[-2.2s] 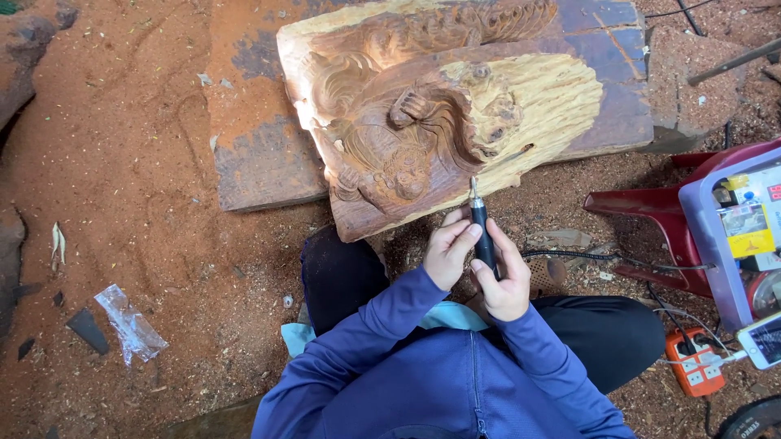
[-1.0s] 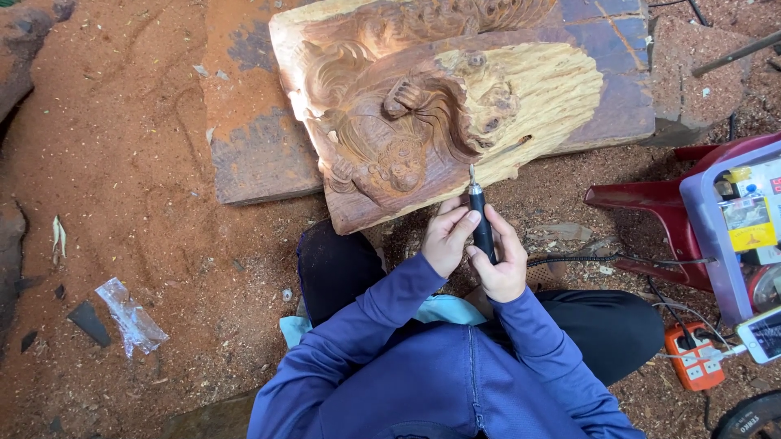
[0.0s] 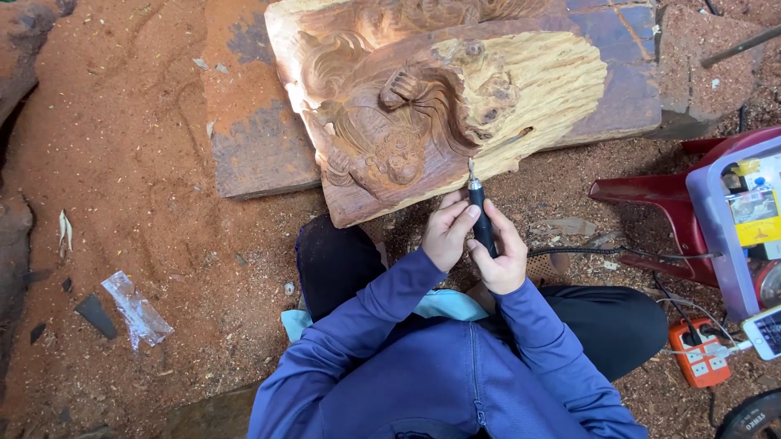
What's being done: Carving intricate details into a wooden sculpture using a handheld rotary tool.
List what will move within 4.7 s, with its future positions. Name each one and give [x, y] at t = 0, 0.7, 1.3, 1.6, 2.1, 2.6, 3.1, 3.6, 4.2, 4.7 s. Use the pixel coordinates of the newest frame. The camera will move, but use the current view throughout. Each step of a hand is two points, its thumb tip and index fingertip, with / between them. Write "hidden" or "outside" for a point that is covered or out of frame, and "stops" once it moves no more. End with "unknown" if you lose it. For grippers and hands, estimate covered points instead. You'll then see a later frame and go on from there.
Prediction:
black handheld rotary carving tool: [481, 217] [484, 221] [462, 229] [477, 225] [458, 253] [432, 249] [460, 238] [456, 244] [457, 238] [472, 232]
left hand: [474, 209]/[481, 209] [479, 215]/[489, 209] [458, 213]/[474, 214] [477, 209]/[489, 213] [451, 234]/[466, 234] [422, 231]/[436, 225] [454, 217]/[464, 215] [448, 223]/[466, 216] [450, 218]/[465, 214] [470, 210]/[482, 211]
right hand: [479, 239]/[494, 200] [475, 249]/[492, 207] [457, 255]/[467, 209] [468, 250]/[483, 210] [459, 274]/[472, 228] [435, 270]/[449, 226] [456, 257]/[475, 216] [450, 263]/[462, 226] [452, 256]/[464, 221] [466, 250]/[483, 214]

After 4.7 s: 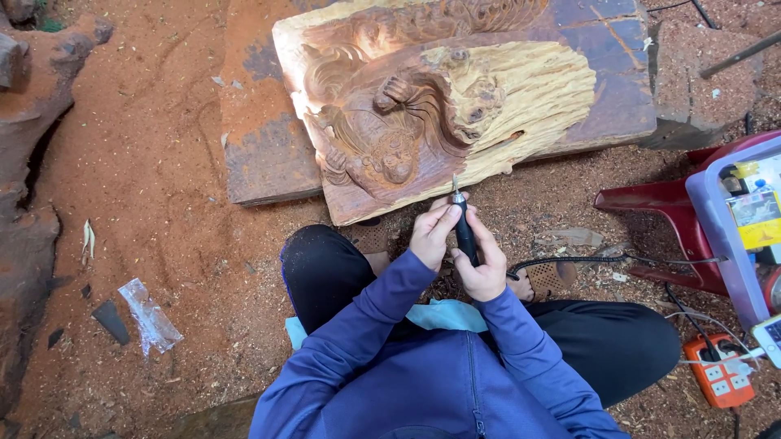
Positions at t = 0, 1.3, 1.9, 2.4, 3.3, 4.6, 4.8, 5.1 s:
black handheld rotary carving tool: [464, 229] [476, 228] [443, 237] [460, 220] [441, 215] [425, 182] stops
left hand: [460, 207]/[472, 208] [472, 205]/[481, 205] [428, 215]/[442, 209] [449, 191]/[462, 197] [435, 189]/[442, 192] [423, 172]/[433, 203] [421, 171]/[434, 198] [422, 170]/[436, 190]
right hand: [459, 248]/[474, 212] [468, 249]/[483, 209] [443, 259]/[437, 217] [459, 243]/[459, 196] [440, 242]/[440, 189] [431, 206]/[429, 169] stops

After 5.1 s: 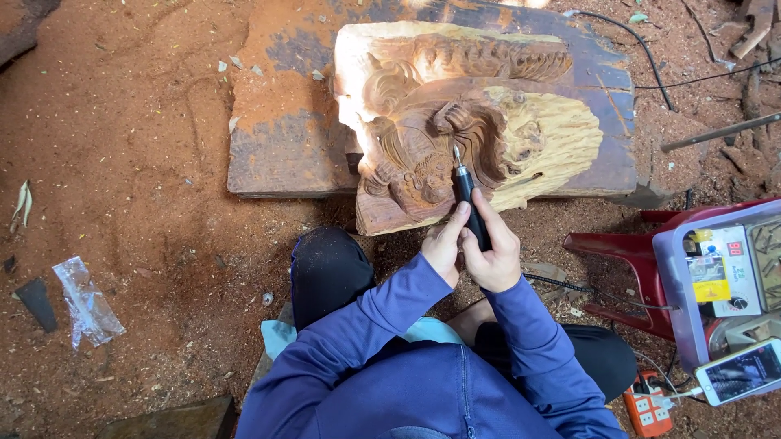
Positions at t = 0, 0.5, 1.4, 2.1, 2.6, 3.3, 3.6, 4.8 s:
black handheld rotary carving tool: [470, 204] [468, 202] [470, 202] [474, 266] [454, 278] [468, 287] [468, 288] [437, 260]
left hand: [471, 197]/[477, 218] [469, 195]/[476, 213] [474, 201]/[477, 224] [476, 252]/[490, 244] [454, 262]/[475, 252] [470, 271]/[484, 270] [469, 272]/[482, 268] [430, 241]/[439, 234]
right hand: [467, 228]/[475, 193] [466, 225]/[475, 191] [466, 228]/[479, 194] [471, 287]/[493, 253] [449, 300]/[469, 257] [458, 311]/[476, 273] [460, 310]/[476, 273] [434, 278]/[439, 243]

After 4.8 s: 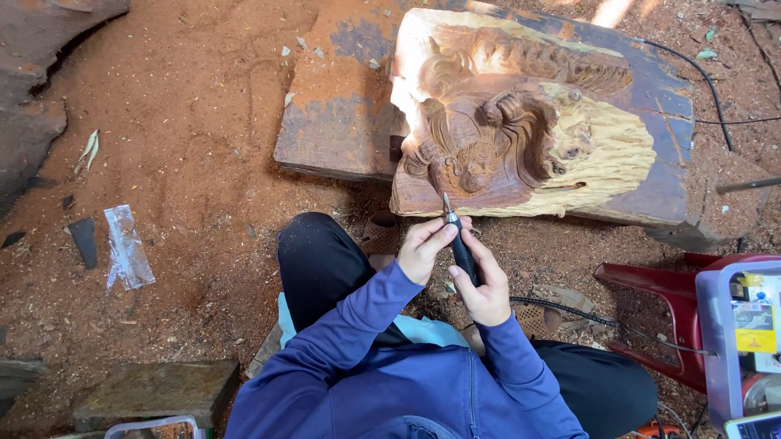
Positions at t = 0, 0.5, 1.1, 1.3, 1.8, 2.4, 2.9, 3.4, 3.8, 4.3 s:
black handheld rotary carving tool: [461, 249] [457, 250] [459, 252] [456, 250] [467, 262] [517, 277] [544, 278] [521, 276] [542, 277] [542, 275]
left hand: [457, 227]/[468, 222] [453, 226]/[465, 221] [455, 229]/[467, 223] [452, 229]/[465, 226] [470, 239]/[483, 241] [485, 277]/[489, 268] [388, 285]/[385, 269] [475, 300]/[483, 287] [461, 348]/[459, 334] [460, 335]/[457, 323]
right hand: [455, 267]/[465, 232] [452, 268]/[464, 232] [454, 267]/[469, 232] [450, 266]/[465, 232] [460, 276]/[481, 244] [501, 292]/[538, 267] [524, 296]/[560, 271] [502, 297]/[540, 263] [518, 292]/[537, 269] [521, 291]/[536, 264]

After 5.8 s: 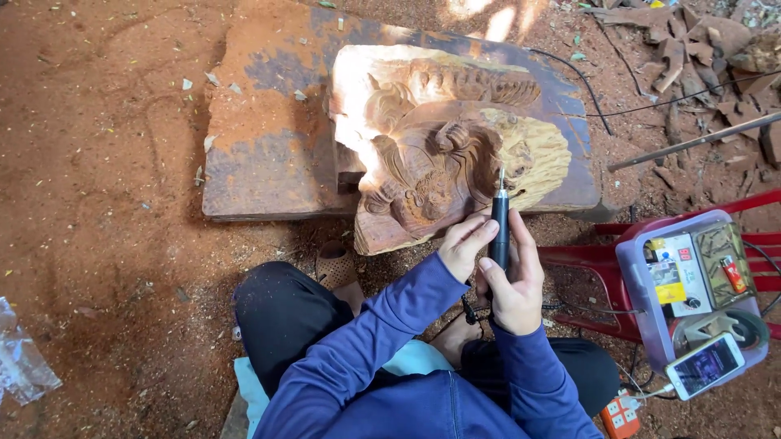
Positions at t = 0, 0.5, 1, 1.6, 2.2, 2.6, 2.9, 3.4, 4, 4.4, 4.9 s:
black handheld rotary carving tool: [499, 228] [490, 224] [485, 225] [487, 220] [484, 218] [483, 215] [480, 213] [479, 211] [479, 210] [479, 213] [481, 218]
left hand: [498, 218]/[507, 223] [492, 218]/[497, 227] [504, 204]/[495, 203] [496, 210]/[487, 210] [492, 207]/[489, 208] [491, 208]/[489, 206] [495, 201]/[489, 201] [486, 201]/[490, 202] [484, 200]/[486, 200] [484, 205]/[487, 204] [491, 205]/[488, 204]
right hand: [484, 258]/[514, 210] [476, 252]/[502, 206] [474, 250]/[498, 205] [472, 248]/[501, 204] [466, 242]/[498, 199] [463, 240]/[496, 199] [462, 239]/[492, 196] [465, 236]/[494, 191] [464, 237]/[492, 192] [464, 240]/[491, 195] [467, 245]/[495, 202]

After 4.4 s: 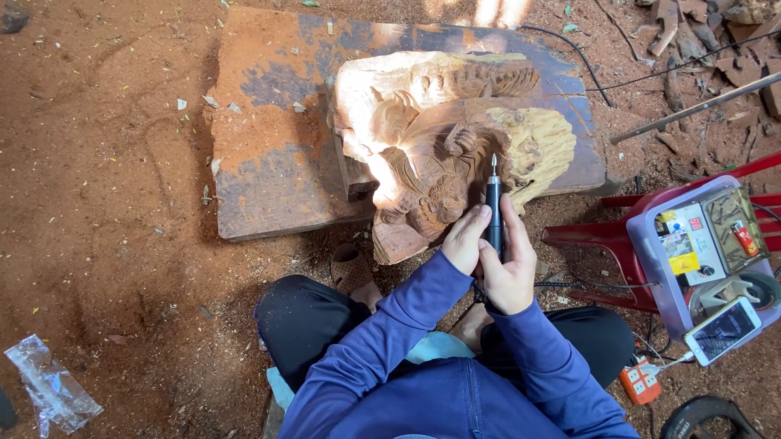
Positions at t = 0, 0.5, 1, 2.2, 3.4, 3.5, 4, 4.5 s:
black handheld rotary carving tool: [494, 213] [498, 218] [503, 226] [513, 233] [514, 244] [506, 243] [502, 240] [518, 248]
left hand: [499, 204]/[500, 202] [507, 206]/[501, 202] [518, 213]/[514, 208] [517, 220]/[525, 222] [518, 233]/[523, 234] [504, 231]/[513, 236] [501, 230]/[509, 235] [519, 239]/[525, 244]
right hand: [483, 242]/[506, 196] [486, 246]/[510, 202] [492, 251]/[519, 208] [498, 257]/[524, 217] [503, 270]/[521, 231] [498, 267]/[513, 228] [497, 264]/[508, 225] [509, 264]/[523, 234]

